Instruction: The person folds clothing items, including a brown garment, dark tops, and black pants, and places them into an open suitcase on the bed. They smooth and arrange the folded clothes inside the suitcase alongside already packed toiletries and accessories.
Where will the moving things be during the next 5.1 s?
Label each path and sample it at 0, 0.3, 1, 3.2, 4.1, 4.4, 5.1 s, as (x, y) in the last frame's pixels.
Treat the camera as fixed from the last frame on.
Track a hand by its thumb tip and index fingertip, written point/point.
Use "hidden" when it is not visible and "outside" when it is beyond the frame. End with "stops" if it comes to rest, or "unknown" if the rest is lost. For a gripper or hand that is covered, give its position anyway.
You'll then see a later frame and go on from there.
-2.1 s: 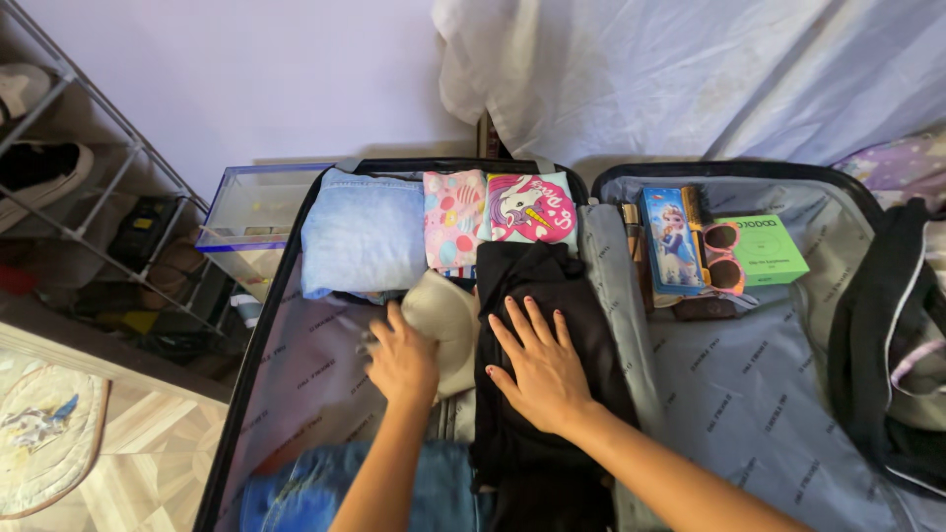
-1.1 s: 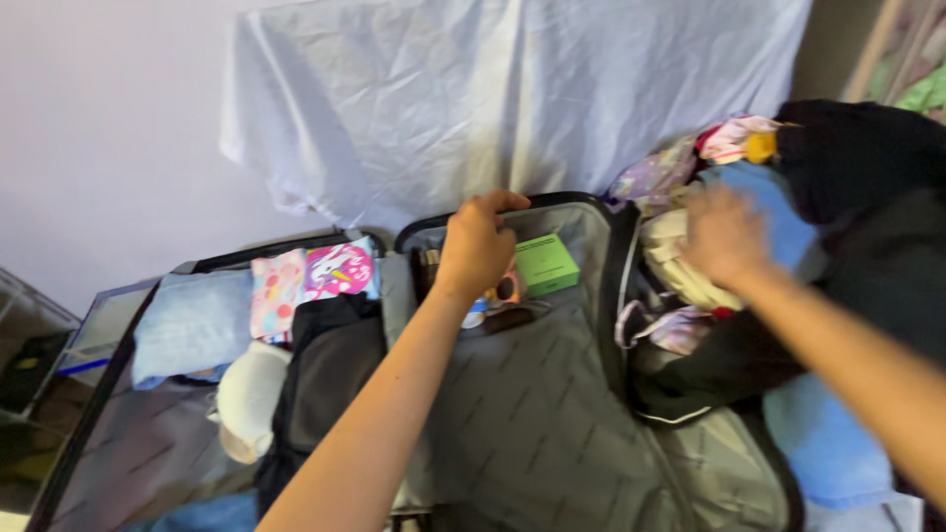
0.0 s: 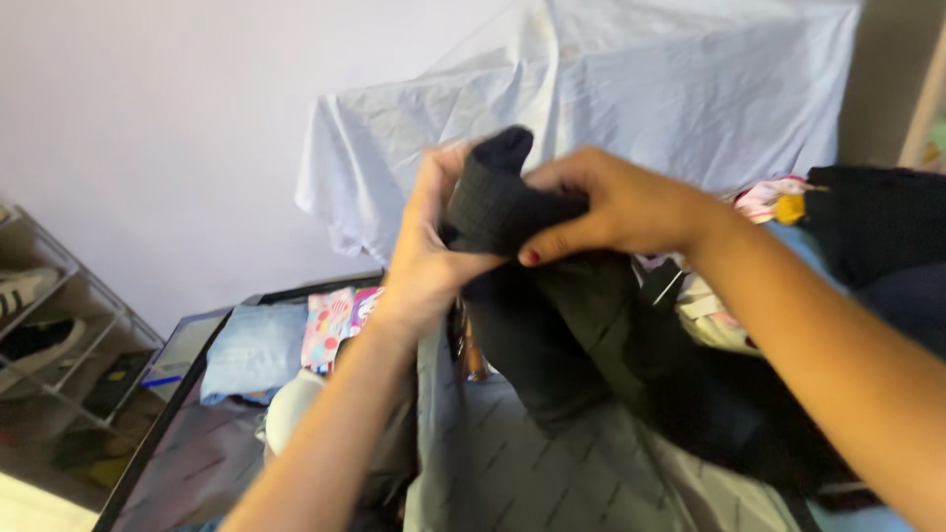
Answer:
black track pants with white piping: (591, 332) (453, 366) (509, 306) (495, 150) (366, 430) (398, 423) (398, 418)
left hand: (518, 259)/(507, 169) (347, 251)/(330, 173) (303, 215)/(314, 219) (12, 111)/(9, 105) outside (363, 404)/(321, 379) (426, 435)/(384, 393)
right hand: (531, 262)/(511, 234) (567, 347)/(563, 333) (616, 144)/(575, 117) (486, 13)/(484, 9) (434, 437)/(397, 403) (508, 460)/(508, 458) (599, 305)/(587, 310)

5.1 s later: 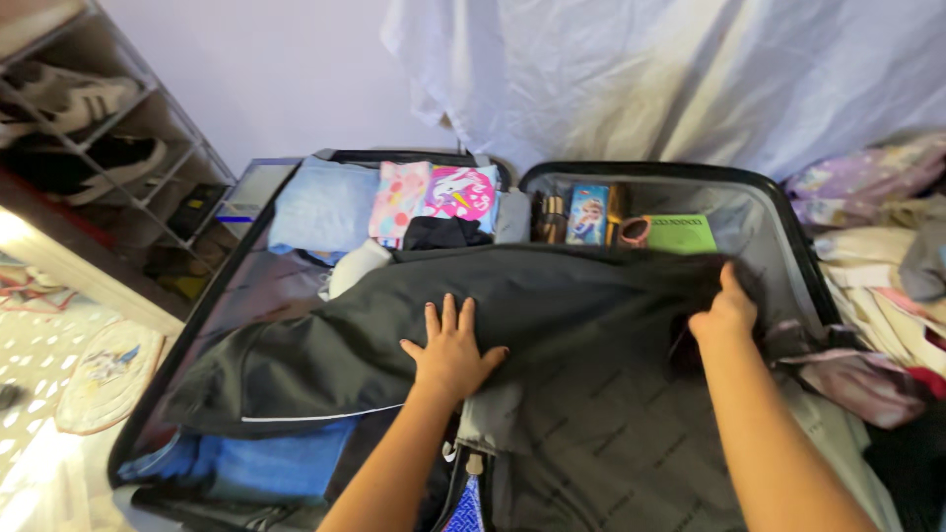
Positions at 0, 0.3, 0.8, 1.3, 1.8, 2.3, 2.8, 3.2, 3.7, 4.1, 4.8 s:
black track pants with white piping: (466, 318) (473, 323) (473, 330) (470, 317) (435, 321) (405, 327) (409, 334) (435, 326) (430, 322) (391, 329) (379, 341)
left hand: (505, 352)/(465, 297) (521, 334)/(488, 274) (529, 350)/(500, 278) (423, 226)/(461, 221) (257, 364)/(288, 332) (186, 375)/(195, 354) (220, 356)/(201, 347) (369, 305)/(356, 286) (476, 351)/(455, 304) (258, 307)/(321, 281) (432, 316)/(445, 259)
right hand: (731, 255)/(710, 256) (683, 320)/(662, 320) (690, 314)/(659, 305) (529, 231)/(548, 224) (482, 345)/(469, 305) (529, 362)/(479, 363) (485, 291)/(471, 274) (578, 316)/(579, 326) (694, 253)/(694, 253) (467, 322)/(464, 274) (491, 324)/(485, 282)

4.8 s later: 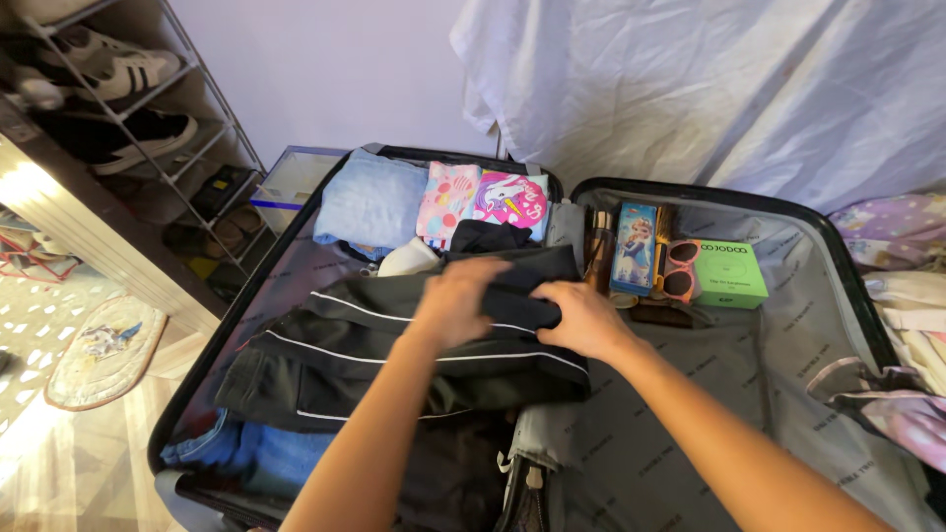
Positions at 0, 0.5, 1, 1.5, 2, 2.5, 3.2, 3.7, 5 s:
black track pants with white piping: (429, 343) (447, 336) (437, 338) (440, 335) (425, 339) (422, 339) (426, 343) (442, 322) (503, 324)
left hand: (484, 322)/(504, 267) (446, 288)/(450, 283) (278, 344)/(281, 356) (313, 319)/(291, 304) (252, 346)/(238, 369) (232, 374)/(203, 357) (316, 380)/(278, 347) (464, 304)/(455, 247) (451, 384)/(455, 361)
right hand: (542, 335)/(537, 293) (608, 277)/(603, 267) (559, 375)/(571, 343) (585, 334)/(574, 311) (569, 357)/(568, 322) (492, 360)/(486, 311) (538, 323)/(563, 276) (513, 257)/(506, 226) (576, 375)/(573, 339)

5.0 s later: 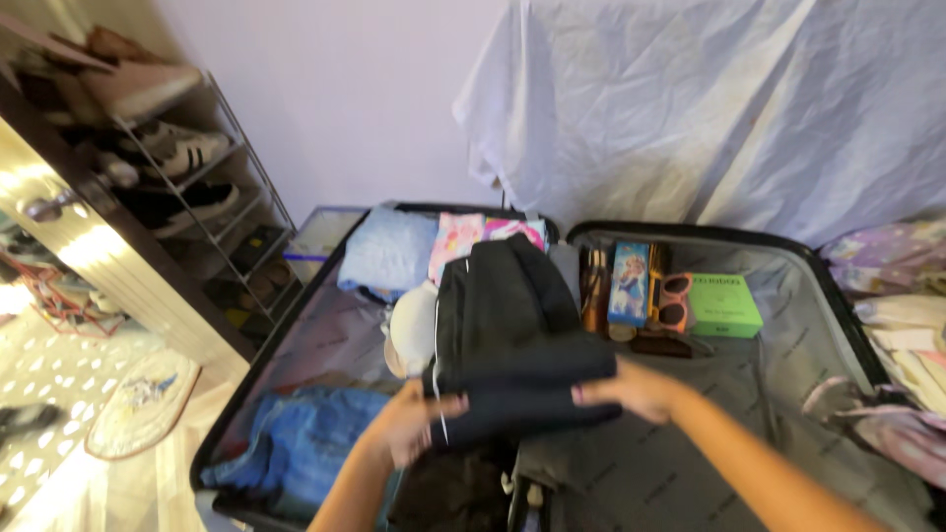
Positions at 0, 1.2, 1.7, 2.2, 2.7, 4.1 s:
black track pants with white piping: (510, 355) (533, 378) (516, 376) (484, 368) (335, 264) (352, 325)
left hand: (464, 410)/(467, 389) (454, 366)/(460, 346) (463, 368)/(444, 360) (462, 360)/(487, 345) (334, 267)/(329, 255) (493, 273)/(462, 229)
right hand: (579, 401)/(577, 369) (595, 340)/(572, 314) (563, 356)/(559, 344) (526, 321)/(508, 322) (426, 351)/(425, 301) (503, 349)/(500, 300)

